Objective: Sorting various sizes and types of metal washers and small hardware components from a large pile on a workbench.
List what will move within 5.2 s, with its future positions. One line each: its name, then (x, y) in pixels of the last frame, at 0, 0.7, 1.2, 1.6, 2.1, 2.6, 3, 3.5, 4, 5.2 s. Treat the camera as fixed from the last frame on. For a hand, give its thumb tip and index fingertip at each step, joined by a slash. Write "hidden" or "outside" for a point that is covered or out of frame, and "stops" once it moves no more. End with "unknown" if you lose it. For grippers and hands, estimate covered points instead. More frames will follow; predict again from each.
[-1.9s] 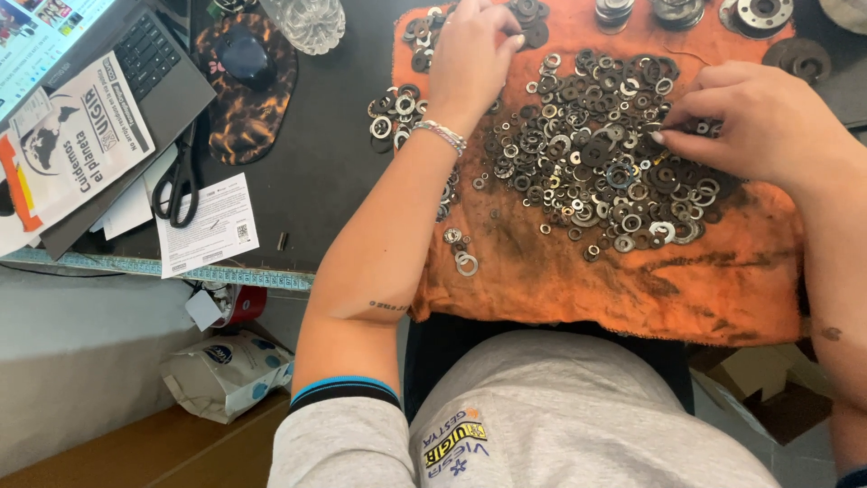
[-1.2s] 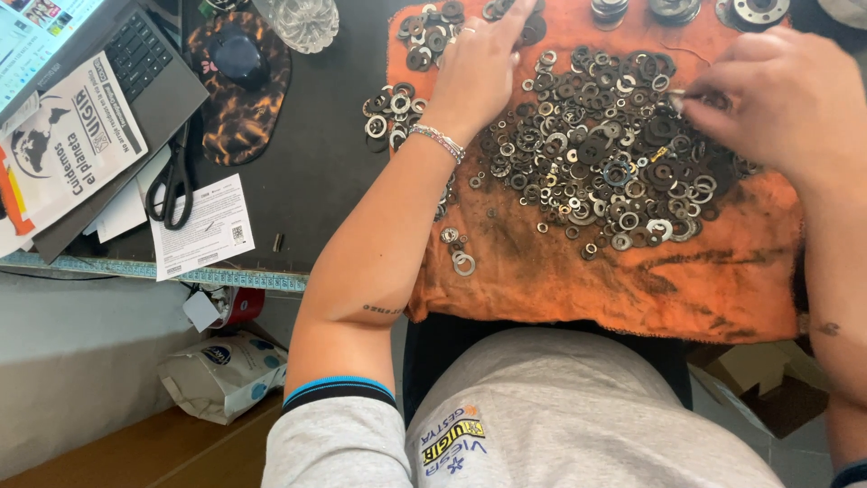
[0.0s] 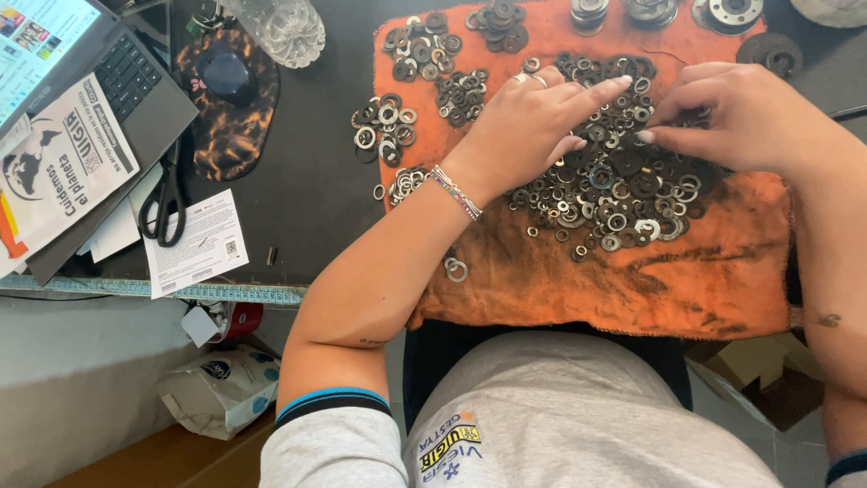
large metal washer: hidden hidden hidden hidden (610, 190) (600, 158) (582, 6) stops
left hand: (577, 148)/(622, 79) (612, 208)/(676, 126) (607, 207)/(679, 138) (594, 211)/(670, 143) (596, 208)/(659, 154) (612, 186)/(667, 130) (581, 34)/outside (647, 31)/(688, 19) outside outside
right hand: (650, 141)/(659, 134) (665, 119)/(672, 112) (663, 120)/(666, 111) (662, 119)/(666, 112) (659, 121)/(666, 111) (661, 116)/(673, 106) (667, 109)/(666, 100) (665, 111)/(663, 106) (661, 112)/(662, 104) (664, 112)/(670, 104)

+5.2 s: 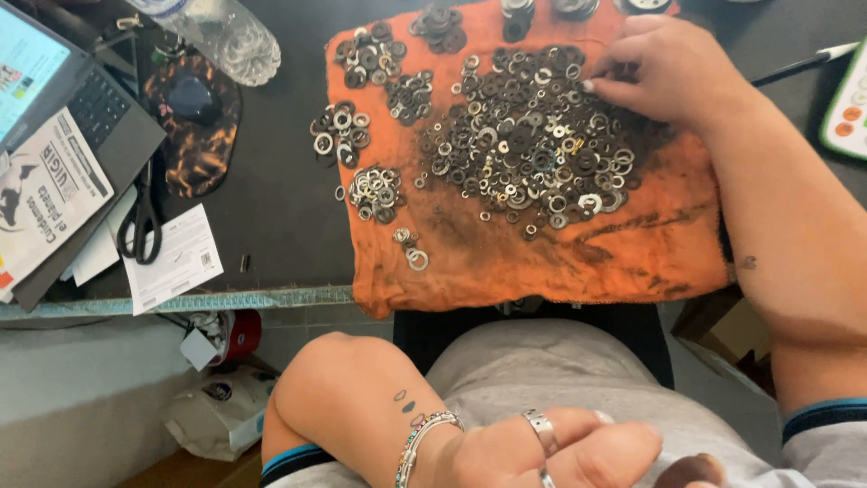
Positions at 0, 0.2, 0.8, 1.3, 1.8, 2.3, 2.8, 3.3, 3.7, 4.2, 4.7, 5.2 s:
left hand: (649, 457)/(678, 444) (643, 460)/(669, 455) (722, 398)/(755, 427) (704, 401)/(763, 385) (448, 71)/(451, 38) (456, 91)/(456, 58) (470, 97)/(475, 80) (475, 100)/(476, 82) (473, 101)/(478, 81) (471, 104)/(476, 79) (471, 110)/(473, 76) (468, 104)/(470, 70)
right hand: (593, 87)/(598, 79) (591, 85)/(607, 76) (596, 86)/(596, 78) (597, 87)/(594, 84) (577, 120)/(582, 116) (537, 138)/(548, 123) (583, 115)/(591, 111) (567, 126)/(574, 119) (536, 134)/(546, 128) (544, 95)/(553, 91) (553, 169)/(555, 163) (575, 77)/(583, 72)

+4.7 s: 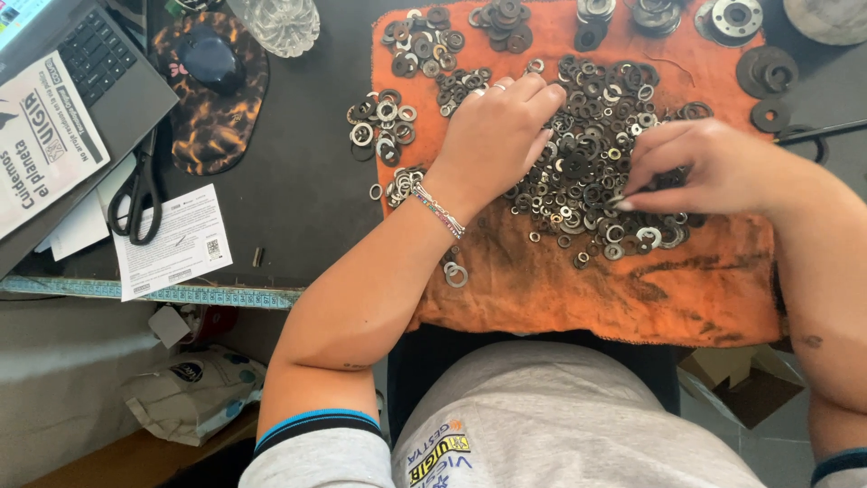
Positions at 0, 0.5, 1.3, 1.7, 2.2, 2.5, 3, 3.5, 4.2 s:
right hand: (628, 210)/(629, 204) (653, 112)/(663, 108) (625, 106)/(636, 104) (620, 154)/(618, 154) (617, 182)/(626, 175) (606, 169)/(619, 161) (602, 166)/(619, 164) (629, 209)/(634, 196) (679, 209)/(686, 210)

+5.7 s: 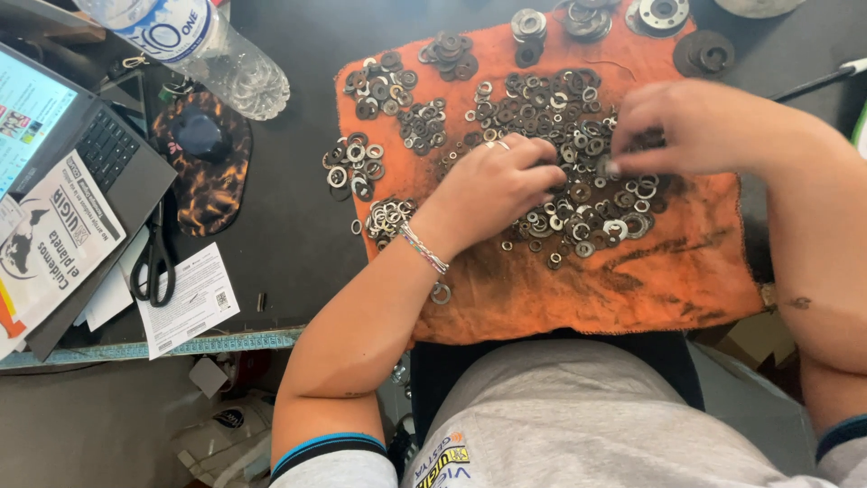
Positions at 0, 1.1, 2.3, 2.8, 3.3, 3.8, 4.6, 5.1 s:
left hand: (546, 196)/(555, 179) (571, 212)/(582, 180) (569, 215)/(568, 196) (481, 128)/(480, 97) (445, 85)/(432, 68) (432, 43)/(435, 18) (564, 181)/(562, 157) (552, 205)/(538, 175)
right hand: (617, 173)/(619, 166) (633, 178)/(652, 176) (622, 156)/(628, 152) (620, 163)/(632, 157) (620, 166)/(629, 162) (623, 168)/(629, 165) (615, 183)/(618, 179) (614, 161)/(620, 154)

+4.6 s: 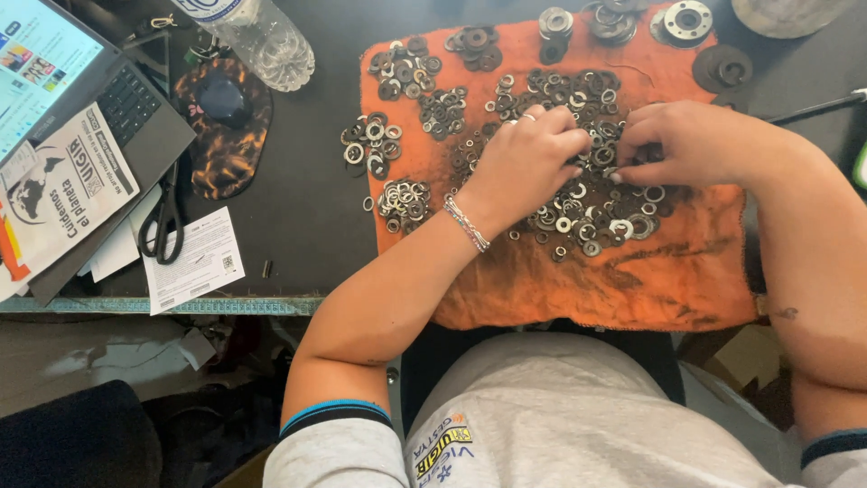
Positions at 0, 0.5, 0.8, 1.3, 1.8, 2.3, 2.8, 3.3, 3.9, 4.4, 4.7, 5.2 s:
small bunch of dark washers: hidden hidden hidden hidden hidden hidden hidden hidden hidden (595, 161) (590, 148) (590, 144)
left hand: (576, 174)/(576, 149) (561, 197)/(550, 165) (554, 194)/(549, 159) (575, 184)/(555, 172) (566, 168)/(556, 144) (567, 161)/(559, 142) (594, 193)/(584, 171) (629, 244)/(624, 192) (639, 225)/(629, 216) (601, 166)/(585, 173) (596, 154)/(584, 168) (597, 146)/(587, 159)
right hand: (624, 180)/(627, 178) (626, 158)/(632, 153) (633, 155)/(637, 152) (632, 149)/(642, 149) (645, 225)/(649, 225) (629, 222)/(629, 216) (655, 194)/(663, 194) (662, 194)/(663, 193) (667, 165)/(673, 167) (629, 172)/(639, 165) (622, 182)/(632, 178) (622, 171)/(635, 163)

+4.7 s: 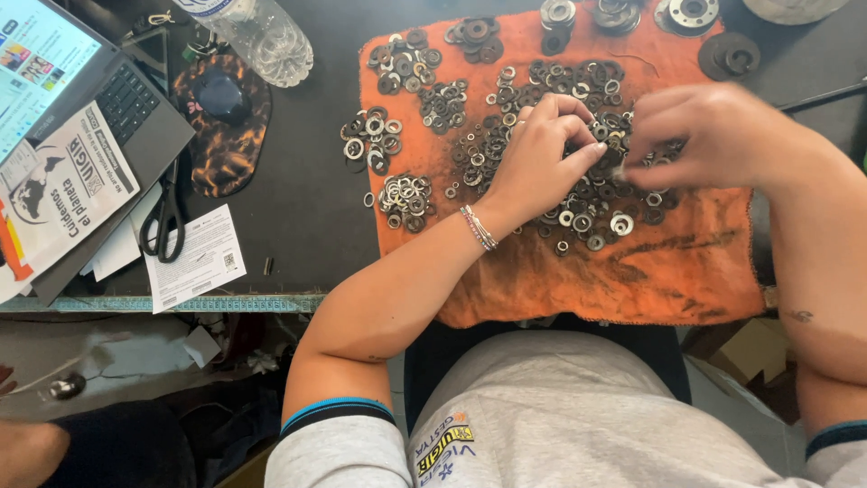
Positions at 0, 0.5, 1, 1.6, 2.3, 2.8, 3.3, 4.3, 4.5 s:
small bunch of dark washers: (593, 141) (594, 137) (591, 130) (577, 102) (469, 32) (495, 44) (483, 41) stops
left hand: (600, 147)/(588, 161) (601, 139)/(591, 152) (595, 133)/(583, 149) (580, 106)/(571, 114) (471, 27)/(468, 42) (501, 60)/(496, 38) (530, 120)/(525, 98) (572, 203)/(579, 173) (573, 190)/(571, 174)
right hand: (627, 176)/(637, 171) (627, 164)/(640, 155) (623, 162)/(639, 153) (626, 159)/(628, 151) (629, 128)/(631, 119) (638, 119)/(647, 113) (641, 122)/(646, 116) (635, 146)/(640, 145) (632, 147)/(638, 143)

